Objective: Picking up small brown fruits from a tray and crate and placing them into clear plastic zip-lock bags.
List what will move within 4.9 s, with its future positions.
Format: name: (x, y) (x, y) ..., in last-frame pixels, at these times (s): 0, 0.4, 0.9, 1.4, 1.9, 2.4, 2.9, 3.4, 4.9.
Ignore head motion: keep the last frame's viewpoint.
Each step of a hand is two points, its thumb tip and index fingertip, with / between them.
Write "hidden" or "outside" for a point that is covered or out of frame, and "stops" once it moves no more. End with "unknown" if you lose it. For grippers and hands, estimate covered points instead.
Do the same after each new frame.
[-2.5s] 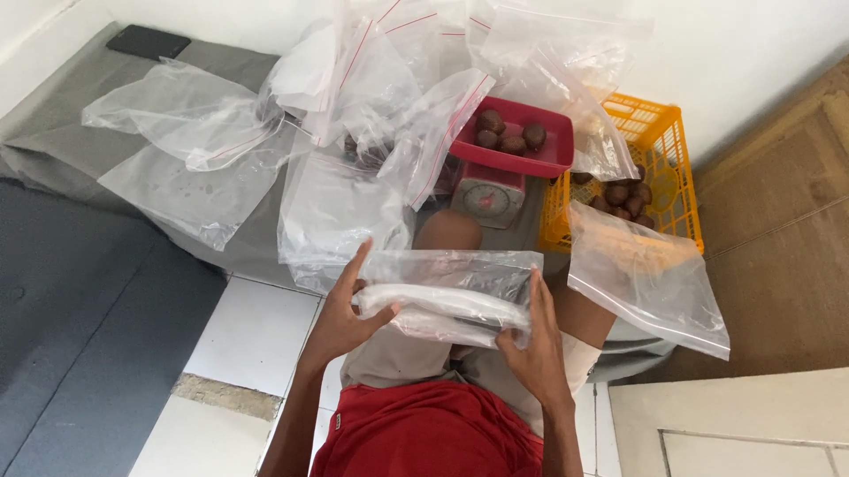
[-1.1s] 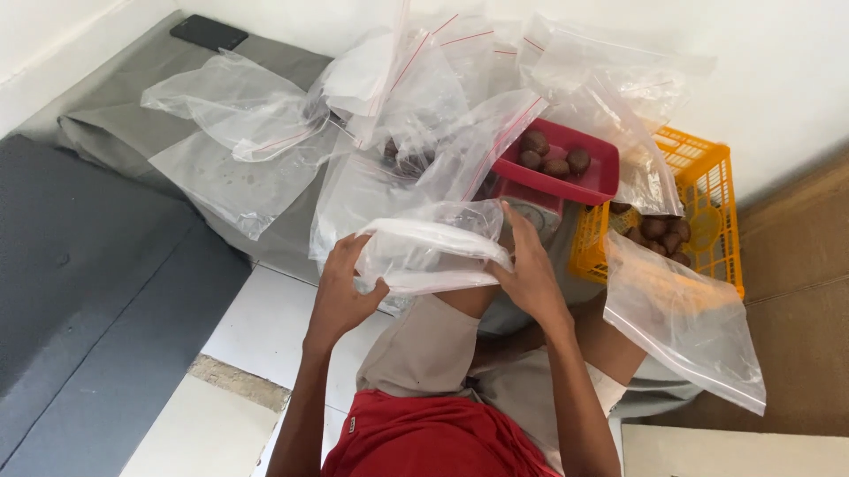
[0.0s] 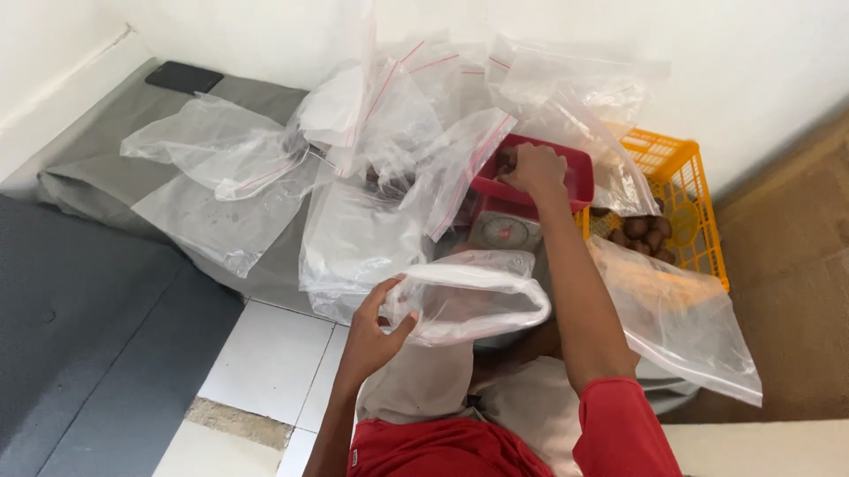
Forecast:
small brown fruit: (505, 167) (507, 161) (509, 160) (438, 305) (429, 305) (430, 305) (430, 308) (429, 307) (421, 304)
small brown fruit: (508, 154) (508, 154) (508, 154) (508, 154) (508, 154) (508, 154) (508, 158) (510, 156) (444, 309)
left hand: (419, 312)/(402, 279) (427, 317)/(414, 284) (430, 323)/(416, 288) (437, 325)/(421, 286) (437, 324)/(415, 285) (440, 326)/(420, 286) (437, 327)/(419, 286) (431, 326)/(418, 283) (430, 323)/(406, 284)
right hand: (498, 175)/(511, 161) (496, 170)/(510, 159) (496, 169)/(504, 156) (439, 323)/(431, 300) (453, 320)/(446, 317) (478, 269)/(460, 253) (517, 162)/(520, 146) (506, 169)/(518, 147) (458, 327)/(448, 308)

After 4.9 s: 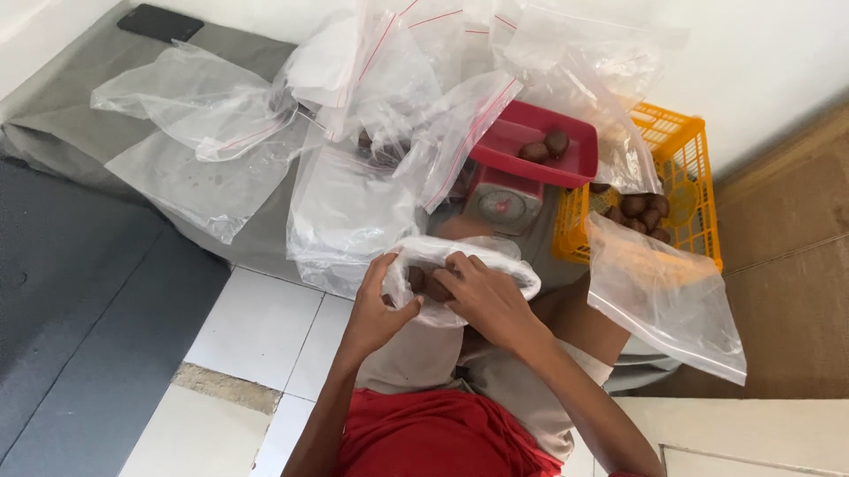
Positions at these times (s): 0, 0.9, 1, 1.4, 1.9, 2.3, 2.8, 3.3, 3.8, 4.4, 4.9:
small brown fruit: (439, 285) (443, 305) stops
small brown fruit: (535, 152) (533, 154) (533, 152) (533, 151) (525, 158) (465, 294) (462, 274) (470, 295) stops
small brown fruit: (556, 142) (556, 142) (556, 142) (556, 142) (556, 142) (556, 142) (556, 142) (556, 142) (555, 142) (560, 130) (482, 266)
right hand: (453, 303)/(443, 284) (540, 153)/(549, 144) (533, 159)/(546, 148) (534, 157)/(540, 148) (528, 179)/(534, 159) (479, 304)/(466, 284) (484, 281)/(465, 263) (521, 225)/(518, 216) (550, 148)/(570, 130) (551, 144)/(576, 124) (498, 282)/(486, 259)

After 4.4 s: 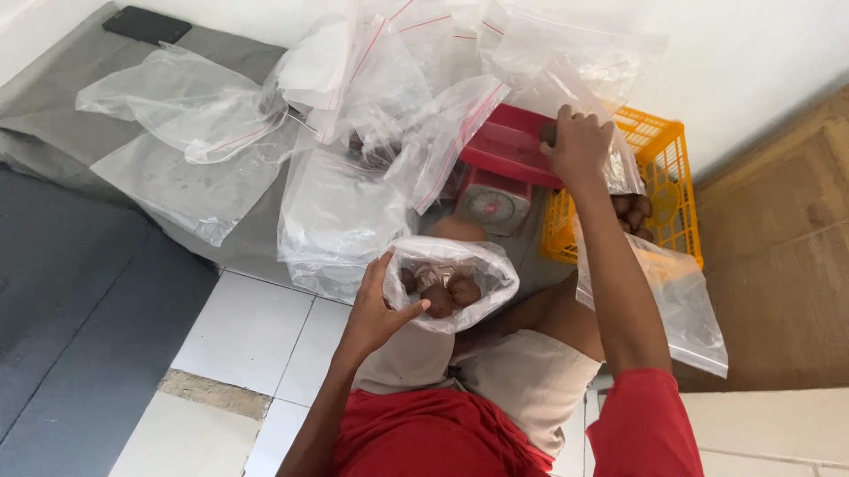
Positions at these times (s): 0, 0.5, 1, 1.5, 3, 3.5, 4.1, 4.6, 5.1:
clear plastic bag with rolled rim: (450, 282) (446, 284) (444, 283) (451, 285) (457, 319) (409, 308) (448, 343) (428, 322) (374, 202)
small brown fruit: (409, 281) (410, 283) (410, 282) (412, 282) (398, 322) (364, 303) (417, 352) (396, 319) (317, 229)
small brown fruit: (436, 301) (438, 303) (440, 303) (442, 305) (428, 326) (394, 307) (440, 361) (417, 338) (353, 229)
small brown fruit: (464, 290) (464, 292) (465, 296) (468, 299) (459, 330) (420, 316) (462, 356) (445, 336) (384, 227)
small brown fruit: (549, 133) (477, 263) (483, 281) (493, 286) (493, 333) (448, 325) hidden hidden (410, 224)
left hand: (433, 306)/(393, 253) (434, 306)/(392, 253) (437, 308)/(393, 255) (442, 305)/(395, 253) (386, 325)/(385, 290) (333, 288)/(338, 285) (409, 330)/(391, 327) (382, 313)/(373, 302) (277, 198)/(272, 185)
right hand: (541, 146)/(564, 127) (492, 280)/(480, 257) (496, 295)/(482, 276) (490, 300)/(508, 265) (534, 325)/(527, 305) (473, 321)/(468, 281) (498, 356)/(505, 335) (475, 327)/(486, 306) (465, 191)/(471, 181)

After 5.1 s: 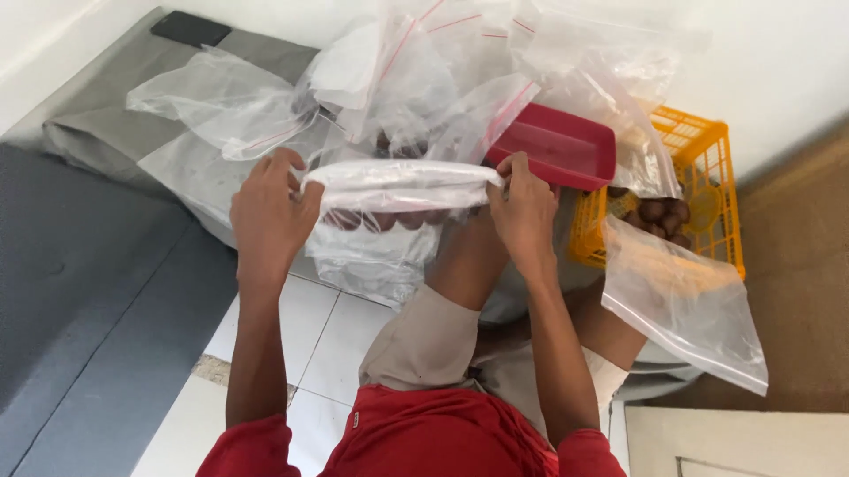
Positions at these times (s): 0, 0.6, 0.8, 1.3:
clear plastic bag with rolled rim: (401, 193) (400, 201) (398, 210) (394, 214)
small brown fruit: (345, 219) (366, 227) (366, 237) (356, 239)
small brown fruit: (379, 220) (393, 220) (390, 236) (381, 242)
small brown fruit: (410, 219) (414, 224) (413, 232) (405, 237)
left hand: (307, 188)/(303, 175) (342, 179)/(343, 194) (353, 199)/(355, 195) (363, 195)/(351, 196)
right hand: (492, 185)/(499, 175) (443, 174)/(450, 181) (441, 185)/(445, 188) (429, 196)/(449, 197)

